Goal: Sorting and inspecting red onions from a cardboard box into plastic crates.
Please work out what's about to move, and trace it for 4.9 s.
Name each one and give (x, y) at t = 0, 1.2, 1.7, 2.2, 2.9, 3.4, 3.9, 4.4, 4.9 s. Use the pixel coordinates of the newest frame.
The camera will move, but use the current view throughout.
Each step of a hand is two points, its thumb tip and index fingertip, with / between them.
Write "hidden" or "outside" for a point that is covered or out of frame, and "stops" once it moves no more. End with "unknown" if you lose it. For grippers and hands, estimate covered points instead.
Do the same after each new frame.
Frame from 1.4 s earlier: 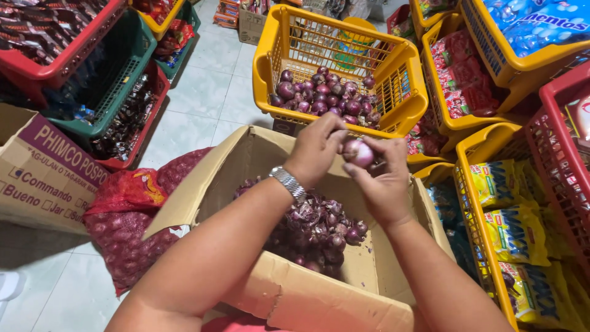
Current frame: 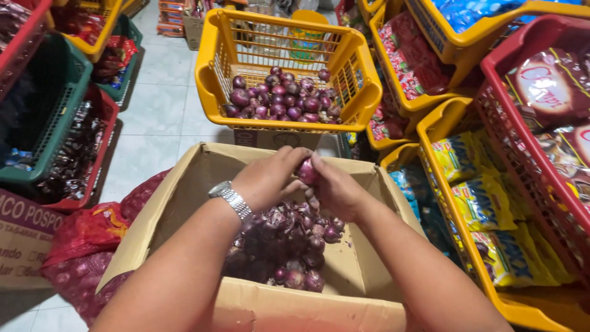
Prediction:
small dark red onion: hidden hidden hidden (303, 187) (313, 171) (308, 162) (304, 166) (300, 174) (301, 171)
left hand: (302, 184)/(306, 153) (301, 217)/(306, 212) (304, 210)/(312, 206) (296, 189)/(301, 179) (303, 177)/(310, 159) (296, 176)/(299, 156) (295, 176)/(294, 161) (290, 175)/(290, 167) (292, 164)/(288, 159)
right hand: (313, 154)/(299, 167) (324, 207)/(322, 211) (347, 250)/(331, 232) (305, 181)/(292, 176) (328, 161)/(313, 166) (319, 171)/(313, 149) (317, 161)/(305, 152) (314, 162)/(305, 168) (298, 183)/(310, 166)

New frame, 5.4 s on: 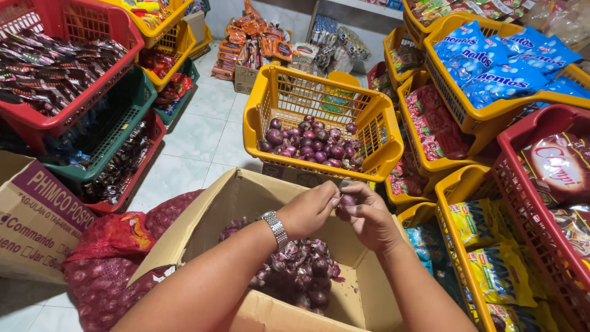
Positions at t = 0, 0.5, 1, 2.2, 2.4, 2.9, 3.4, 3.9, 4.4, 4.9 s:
small dark red onion: (347, 202) (353, 194) (352, 192) (341, 199) (347, 202) (356, 190) (342, 202) (335, 194) (334, 195) (334, 187)
left hand: (337, 198)/(332, 195) (336, 195)/(336, 201) (323, 211)/(332, 206) (334, 190)/(330, 188) (338, 194)/(333, 192) (328, 204)/(326, 203) (334, 208)/(333, 190) (335, 201)/(342, 186) (338, 205)/(341, 185) (336, 197)/(342, 174)
right hand: (351, 208)/(347, 190) (363, 199)/(357, 182) (365, 187)/(351, 180) (337, 212)/(343, 189) (343, 213)/(345, 191) (347, 203)/(355, 181) (334, 214)/(340, 190) (346, 200)/(343, 194) (352, 195)/(351, 193) (358, 196)/(352, 192)

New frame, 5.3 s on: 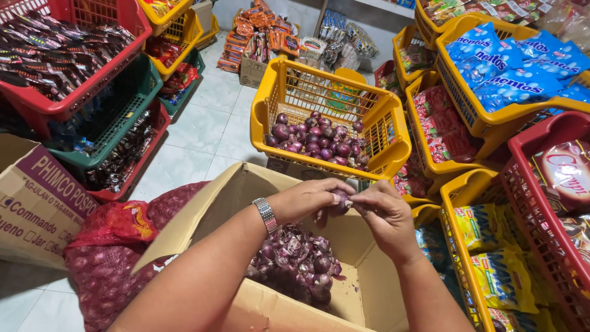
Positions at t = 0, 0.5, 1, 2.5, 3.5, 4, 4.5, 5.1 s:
small dark red onion: (339, 201) (339, 199) (340, 189) (345, 194) (353, 198) (349, 193) (350, 193) (348, 200)
left hand: (339, 195)/(354, 193) (336, 199)/(355, 194) (338, 199)/(348, 178) (334, 193)/(334, 184) (336, 193)/(335, 185) (343, 198)/(342, 178) (341, 201)/(346, 182) (329, 183)/(330, 175)
right hand: (356, 206)/(353, 202) (367, 192)/(365, 192) (341, 206)/(341, 186) (357, 192)/(352, 179) (366, 182)/(339, 185) (366, 184)/(356, 181) (346, 204)/(347, 172) (357, 206)/(342, 185)

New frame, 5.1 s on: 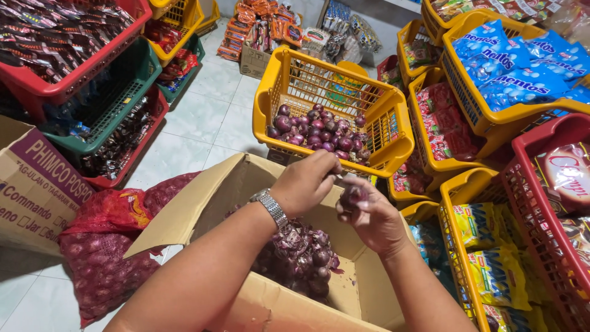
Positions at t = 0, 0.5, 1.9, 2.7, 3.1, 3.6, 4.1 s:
small dark red onion: (353, 196) (351, 189) (348, 191) (350, 197) (352, 190) (352, 198) (341, 216)
left hand: (335, 178)/(336, 170) (334, 186)/(340, 178) (339, 184)/(340, 176) (342, 194)/(340, 184) (343, 196)/(341, 186) (341, 195)/(341, 186) (333, 175)/(333, 167)
right hand: (362, 204)/(347, 182) (366, 188)/(355, 178) (352, 194)/(350, 178) (364, 194)/(346, 181) (355, 197)/(347, 178) (354, 209)/(345, 188) (351, 219)/(325, 206)

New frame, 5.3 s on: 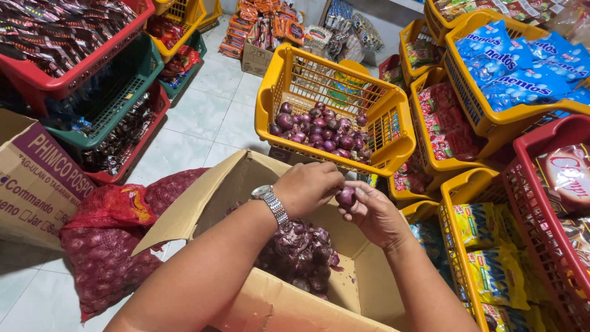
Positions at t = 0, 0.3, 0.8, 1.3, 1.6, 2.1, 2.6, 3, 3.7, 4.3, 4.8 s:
left hand: (337, 194)/(337, 188) (338, 194)/(338, 189) (340, 195)/(339, 190) (340, 190)/(333, 185) (340, 189)/(336, 180) (332, 179)/(330, 171) (324, 187)/(324, 185) (334, 190)/(334, 183) (336, 190)/(332, 185) (333, 191)/(332, 184) (339, 187)/(335, 177)
right hand: (359, 189)/(346, 185) (362, 186)/(342, 187) (360, 187)/(345, 182) (348, 194)/(350, 184) (348, 197)/(350, 181) (362, 205)/(360, 181) (359, 198)/(356, 175) (347, 198)/(349, 178) (343, 199)/(343, 181) (342, 199)/(341, 183) (345, 201)/(347, 180)

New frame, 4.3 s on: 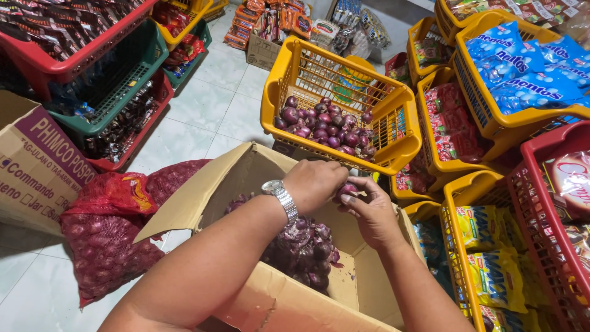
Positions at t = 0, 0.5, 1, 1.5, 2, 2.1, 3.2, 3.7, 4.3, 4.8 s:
small dark red onion: (348, 192) (352, 189) (343, 195) (351, 188) (354, 185) (355, 186) (351, 178) (353, 185) (351, 188) (351, 190)
left hand: (339, 188)/(338, 181) (345, 184)/(342, 174) (345, 181)/(343, 170) (330, 182)/(329, 176) (350, 201)/(352, 173) (353, 200)/(355, 174) (349, 186)/(363, 166) (350, 189)/(364, 175) (351, 200)/(357, 180) (340, 193)/(354, 180)
right hand: (347, 197)/(347, 180) (350, 198)/(353, 177) (351, 192)/(346, 183) (358, 192)/(353, 176) (370, 180)/(358, 176) (373, 181)/(361, 181) (368, 198)/(361, 188) (367, 188)/(363, 185) (368, 181)/(360, 182) (358, 187)/(352, 180)

